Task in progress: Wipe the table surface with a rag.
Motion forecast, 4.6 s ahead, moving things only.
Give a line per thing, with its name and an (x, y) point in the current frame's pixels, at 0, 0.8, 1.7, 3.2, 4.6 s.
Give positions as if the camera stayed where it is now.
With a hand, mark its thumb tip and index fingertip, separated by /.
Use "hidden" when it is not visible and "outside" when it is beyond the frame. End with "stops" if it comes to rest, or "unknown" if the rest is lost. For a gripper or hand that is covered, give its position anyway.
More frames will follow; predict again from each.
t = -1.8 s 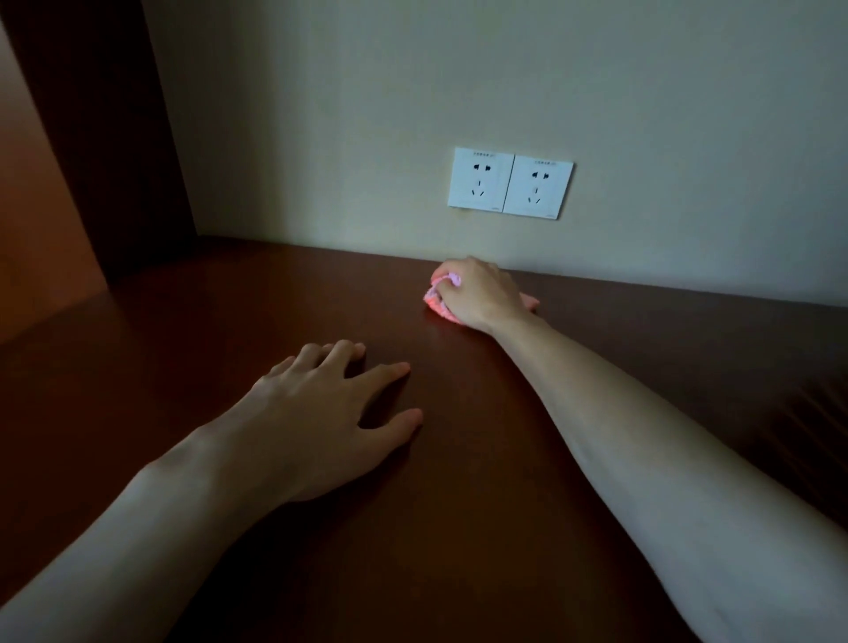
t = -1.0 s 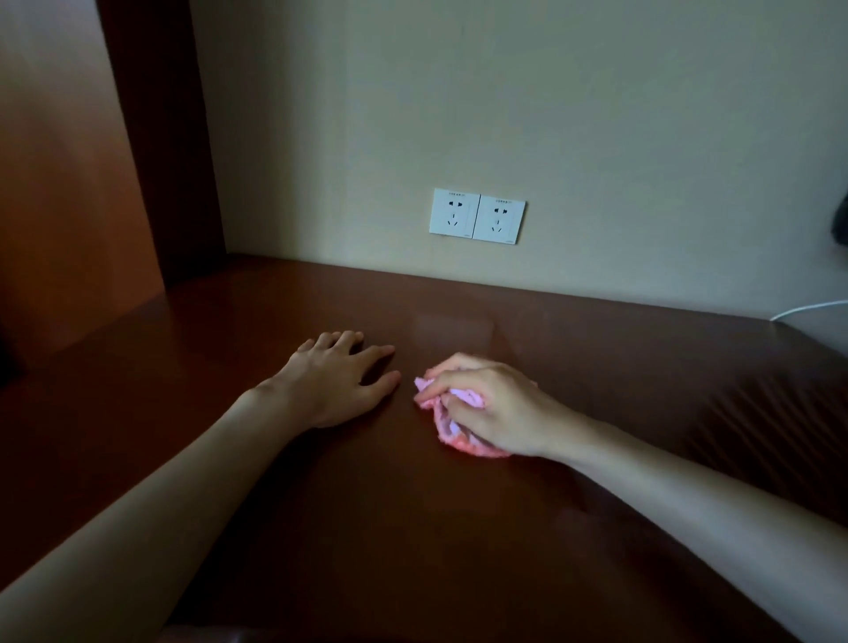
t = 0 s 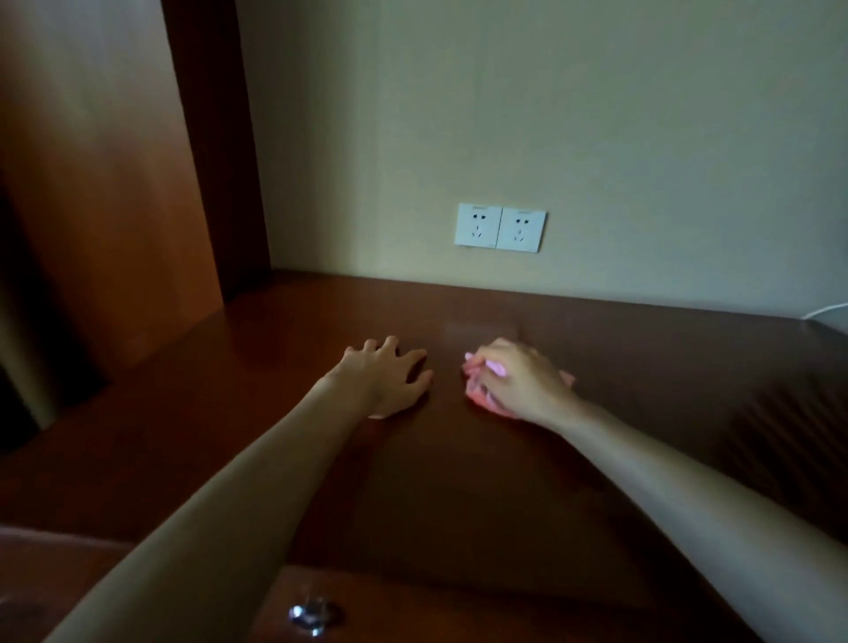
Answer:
pink cleaning rag: (488, 387) (531, 512) (602, 528) (574, 426) (542, 368)
left hand: (434, 374)/(422, 349) (484, 481)/(453, 421) (484, 483)/(454, 417) (520, 400)/(524, 365) (522, 397)/(525, 365)
right hand: (478, 369)/(467, 371) (528, 483)/(497, 468) (600, 496)/(561, 488) (566, 416)/(539, 407) (530, 366)/(521, 358)

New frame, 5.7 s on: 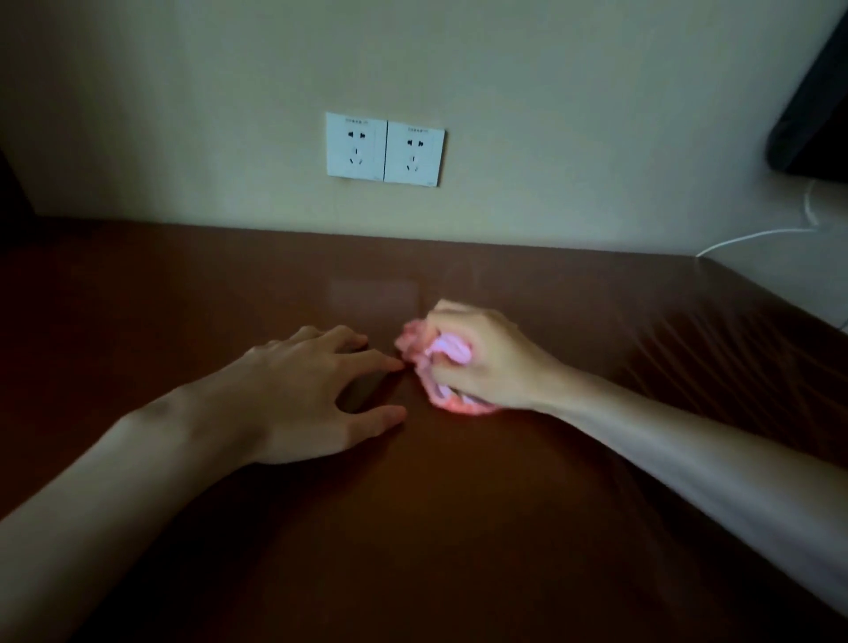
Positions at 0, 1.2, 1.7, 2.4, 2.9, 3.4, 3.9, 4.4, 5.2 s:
pink cleaning rag: (441, 366) (405, 265) (421, 283) (413, 272) (399, 269) (485, 548) (403, 359) (376, 244) (552, 574)
left hand: (411, 407)/(413, 356) (401, 316)/(385, 281) (400, 315)/(381, 285) (401, 313)/(382, 286) (398, 315)/(381, 285) (416, 426)/(386, 364) (389, 397)/(358, 348) (383, 385)/(356, 322) (494, 450)/(458, 390)
right hand: (431, 360)/(429, 351) (397, 257)/(399, 255) (407, 278)/(407, 271) (401, 264)/(401, 265) (392, 258)/(395, 254) (462, 527)/(450, 506) (384, 338)/(398, 337) (379, 237)/(379, 242) (524, 541)/(515, 511)

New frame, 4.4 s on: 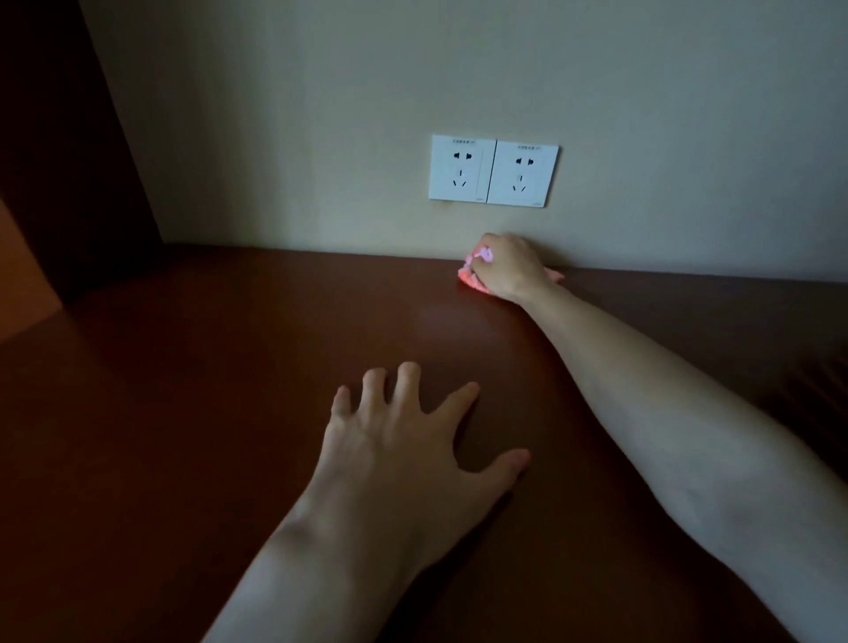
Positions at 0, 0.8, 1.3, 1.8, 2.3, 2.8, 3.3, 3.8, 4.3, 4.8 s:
pink cleaning rag: (476, 270) outside (685, 508) (699, 528) (753, 621) outside outside (614, 368) (631, 417) (585, 345)
left hand: (529, 449)/(481, 364) (700, 562)/(621, 462) (686, 552)/(616, 454) (686, 559)/(616, 458) (678, 555)/(607, 456) (680, 559)/(613, 451) (678, 555)/(615, 459) (603, 417)/(578, 370) (611, 416)/(586, 365) (607, 413)/(583, 363)
right hand: (480, 263)/(478, 268) outside (683, 478)/(678, 469) (695, 493)/(692, 472) (744, 581)/(720, 547) outside outside/(748, 621) (605, 350)/(614, 351) (614, 391)/(618, 382) (576, 332)/(587, 329)

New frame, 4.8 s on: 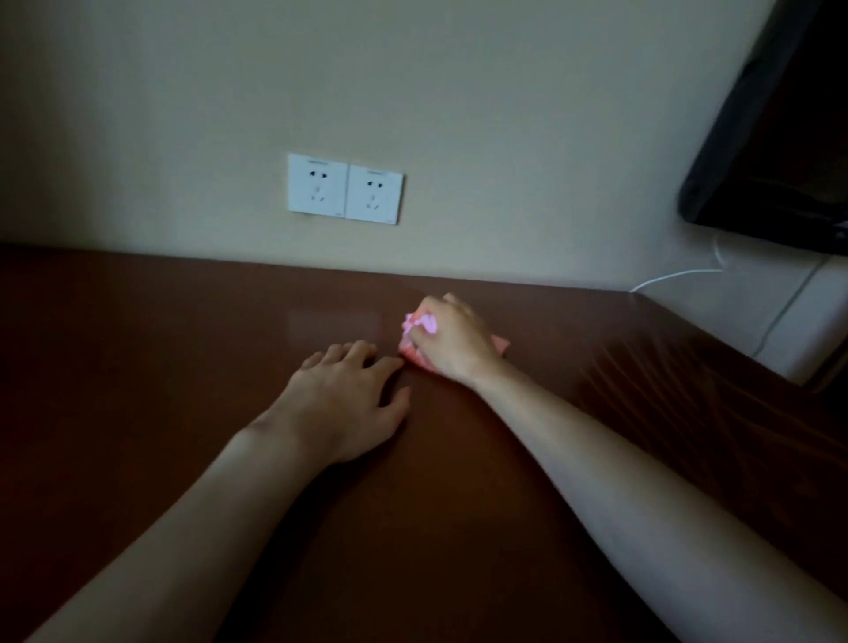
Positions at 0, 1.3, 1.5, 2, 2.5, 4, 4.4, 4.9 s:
pink cleaning rag: (419, 338) (404, 303) (403, 292) (428, 368) (414, 325) (406, 307) (403, 282) (462, 415)
right hand: (411, 327)/(421, 324) (397, 298)/(403, 300) (397, 286)/(407, 287) (420, 356)/(429, 352) (411, 317)/(412, 315) (404, 300)/(410, 308) (397, 273)/(407, 279) (453, 400)/(458, 392)

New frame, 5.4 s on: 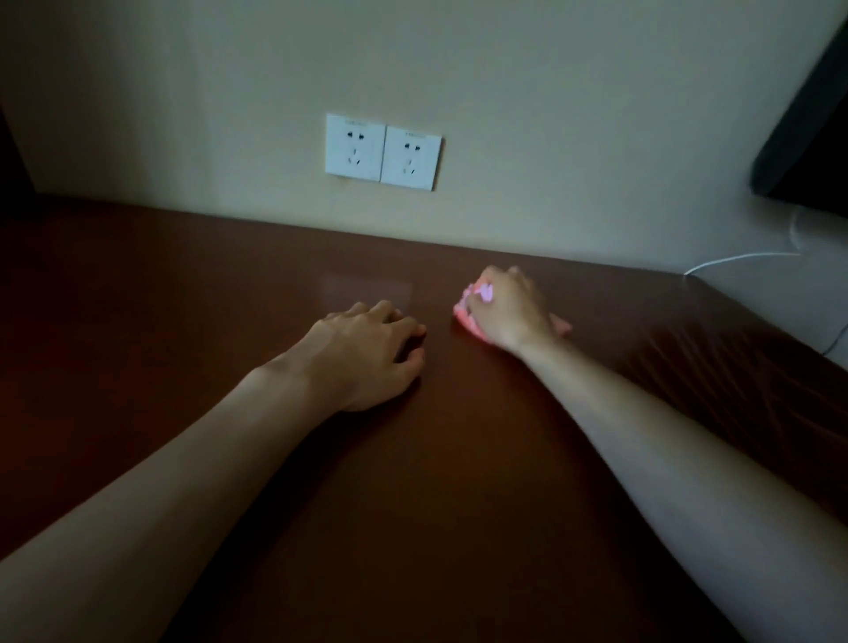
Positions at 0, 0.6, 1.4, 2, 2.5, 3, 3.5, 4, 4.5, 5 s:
pink cleaning rag: (473, 306) (475, 263) (505, 362) (482, 255) (514, 357) (497, 330) (478, 257) (529, 417) (500, 345) (546, 423)
left hand: (430, 345)/(431, 318) (427, 343)/(424, 324) (428, 349)/(430, 319) (429, 338)/(432, 308) (429, 347)/(432, 315) (431, 348)/(434, 314) (431, 340)/(423, 322) (456, 363)/(453, 326) (500, 398)/(487, 345) (502, 401)/(487, 350)
right hand: (471, 291)/(483, 294) (469, 255)/(485, 262) (498, 349)/(501, 348) (478, 248)/(491, 258) (510, 342)/(512, 344) (487, 320)/(496, 317) (473, 250)/(484, 258) (521, 396)/(516, 388) (493, 332)/(501, 334) (533, 404)/(543, 402)

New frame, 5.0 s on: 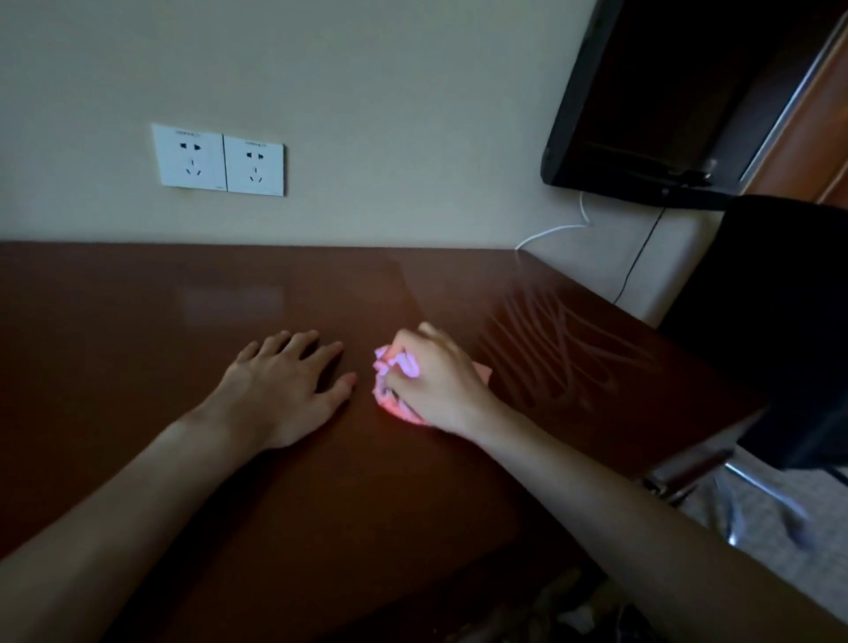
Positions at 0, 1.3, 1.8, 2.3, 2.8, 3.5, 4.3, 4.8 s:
pink cleaning rag: (396, 383) (428, 450) (429, 400) (431, 422) (440, 437) (416, 421) (421, 345) (399, 307)
left hand: (356, 373)/(344, 335) (364, 380)/(359, 342) (367, 382)/(364, 344) (363, 384)/(360, 347) (363, 382)/(358, 344) (361, 384)/(358, 348) (359, 382)/(357, 344) (382, 328)/(363, 305)
right hand: (385, 371)/(392, 368) (413, 446)/(399, 438) (420, 391)/(412, 389) (423, 413)/(411, 411) (425, 423)/(417, 422) (409, 419)/(403, 412) (411, 335)/(408, 335) (389, 294)/(398, 296)

